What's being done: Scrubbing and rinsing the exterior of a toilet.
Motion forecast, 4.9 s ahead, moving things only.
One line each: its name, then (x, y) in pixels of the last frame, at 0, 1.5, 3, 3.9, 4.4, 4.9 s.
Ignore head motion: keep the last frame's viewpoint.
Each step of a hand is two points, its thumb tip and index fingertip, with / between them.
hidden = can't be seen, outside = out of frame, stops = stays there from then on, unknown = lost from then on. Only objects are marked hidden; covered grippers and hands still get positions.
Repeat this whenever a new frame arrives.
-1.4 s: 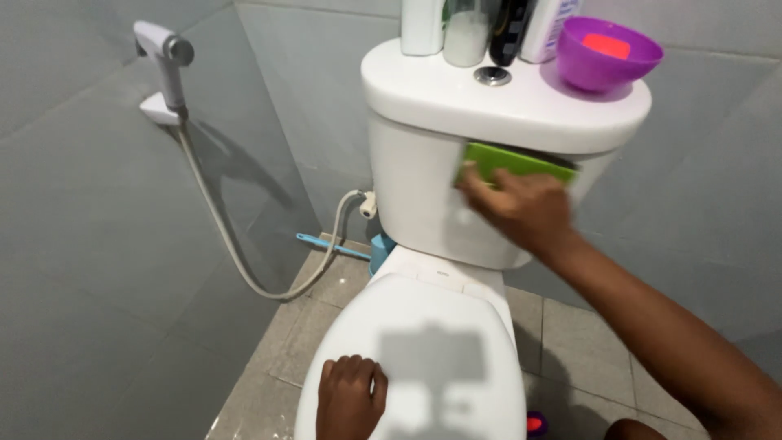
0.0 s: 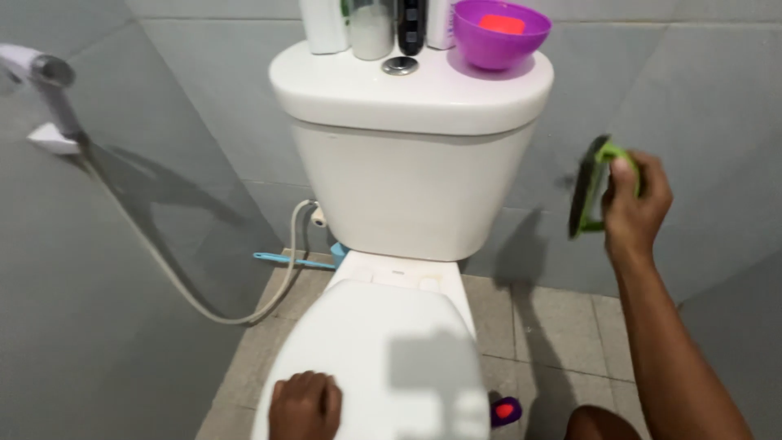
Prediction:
green handled scrub pad: (594, 187) (492, 346) (500, 417) (478, 327) (464, 312) (442, 344)
left hand: (327, 384)/(327, 389) (330, 377)/(327, 389) (331, 367)/(330, 383) (328, 370)/(323, 393) stops
right hand: (617, 151)/(619, 157) (497, 310)/(485, 317) (503, 427)/(495, 391) (482, 306)/(477, 304) (459, 302)/(460, 290) (433, 341)/(438, 324)

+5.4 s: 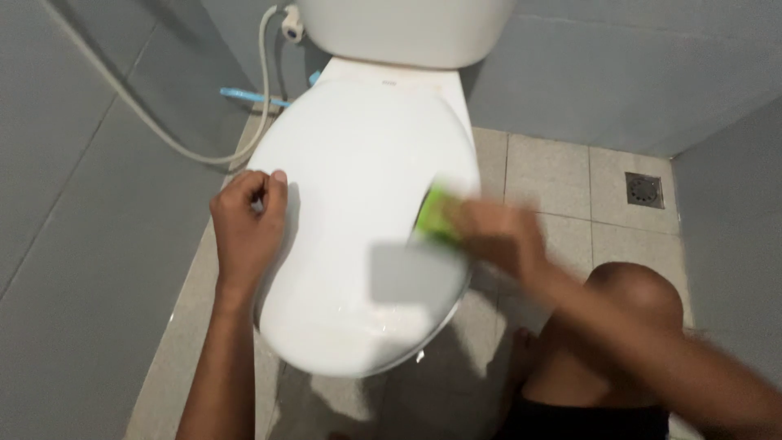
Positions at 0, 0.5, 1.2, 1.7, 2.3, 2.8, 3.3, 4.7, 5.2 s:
green handled scrub pad: (441, 218) (439, 297) (427, 234) (261, 218) (285, 262) (362, 334) (327, 289) (433, 242) (482, 256)
left hand: (278, 176)/(275, 206) (239, 184)/(250, 211) (100, 167)/(136, 202) outside outside (124, 299)/(115, 282) (258, 302)/(231, 293) (248, 321)/(226, 312) (272, 324)/(244, 297)
right hand: (437, 233)/(446, 210) (443, 305)/(439, 299) (417, 258)/(411, 242) (253, 231)/(267, 211) (274, 280)/(267, 251) (350, 350)/(331, 324) (336, 299)/(326, 272) (424, 226)/(433, 205) (480, 242)/(487, 228)

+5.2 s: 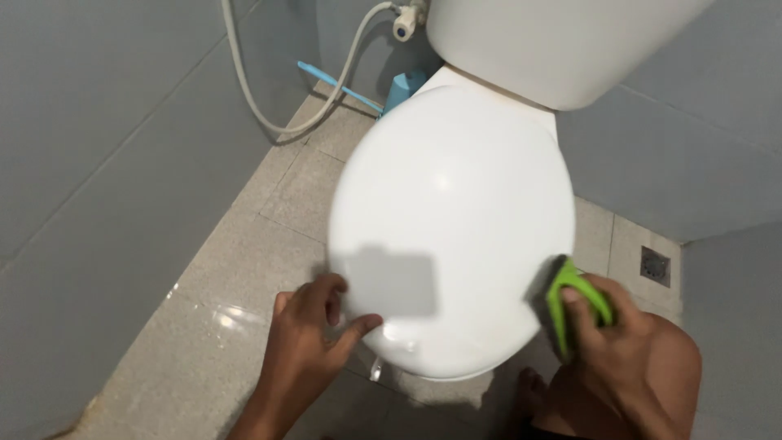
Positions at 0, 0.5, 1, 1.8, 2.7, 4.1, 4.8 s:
green handled scrub pad: (569, 306) (592, 291) (611, 199) (597, 150) (546, 256) (556, 237) (572, 207)
left hand: (380, 327)/(350, 294) (369, 297)/(317, 245) (379, 303)/(332, 265) (427, 256)/(370, 178) (382, 190)/(432, 105) (355, 195)/(402, 105) (353, 214)/(400, 125)
right hand: (572, 292)/(577, 281) (589, 282)/(593, 261) (603, 199)/(610, 187) (596, 149)/(598, 148) (550, 249)/(565, 263) (584, 218)/(581, 234) (577, 196)/(588, 207)

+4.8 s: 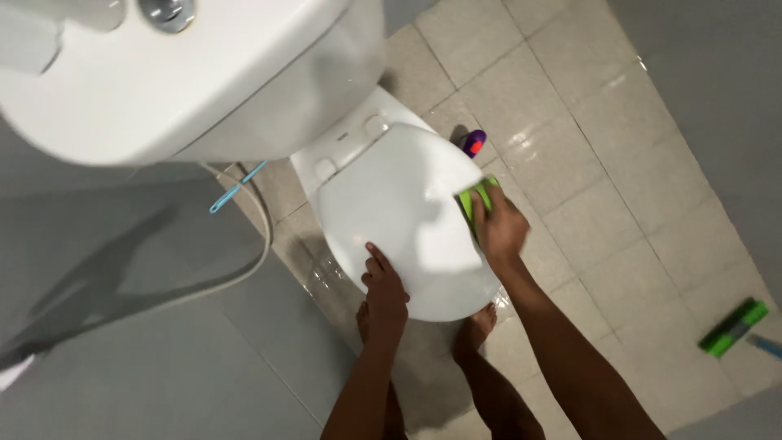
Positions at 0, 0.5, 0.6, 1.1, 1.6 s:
green handled scrub pad: (479, 205) (520, 297) (537, 257) (492, 183) (548, 150)
right hand: (475, 198)/(485, 188) (508, 302)/(506, 289) (532, 265)/(539, 255) (492, 184)/(502, 169) (554, 163)/(557, 137)

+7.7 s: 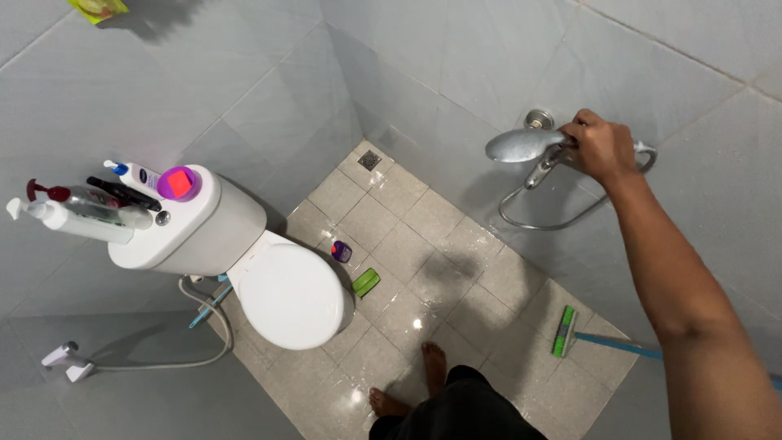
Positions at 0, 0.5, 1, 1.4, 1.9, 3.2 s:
chrome shower head: (533, 144) (529, 155) (528, 167) (521, 159) (519, 131) (526, 135)
right hand: (565, 148)/(561, 135) (561, 162)/(559, 136) (557, 163)/(549, 152) (554, 154)/(548, 143) (534, 149)/(544, 133) (547, 154)/(544, 133)

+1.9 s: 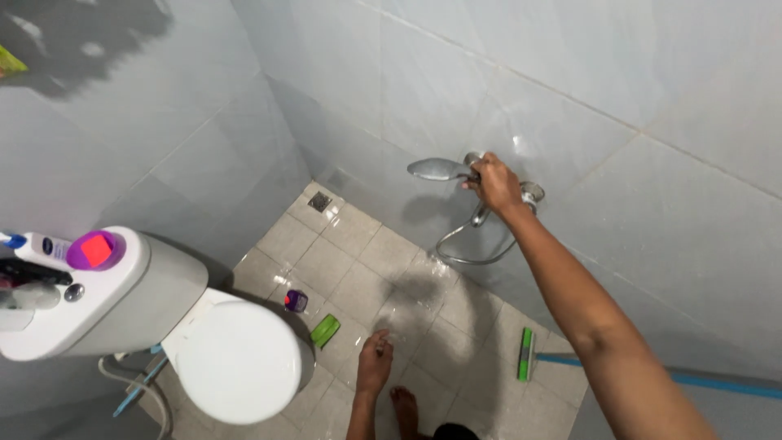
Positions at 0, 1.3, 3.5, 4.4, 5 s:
left hand: (389, 343)/(388, 331) (379, 366)/(380, 354) (346, 366)/(344, 357) outside outside
right hand: (463, 186)/(470, 170) (476, 190)/(471, 170) (557, 85)/(547, 89) (247, 379)/(246, 370) (268, 407)/(272, 397)

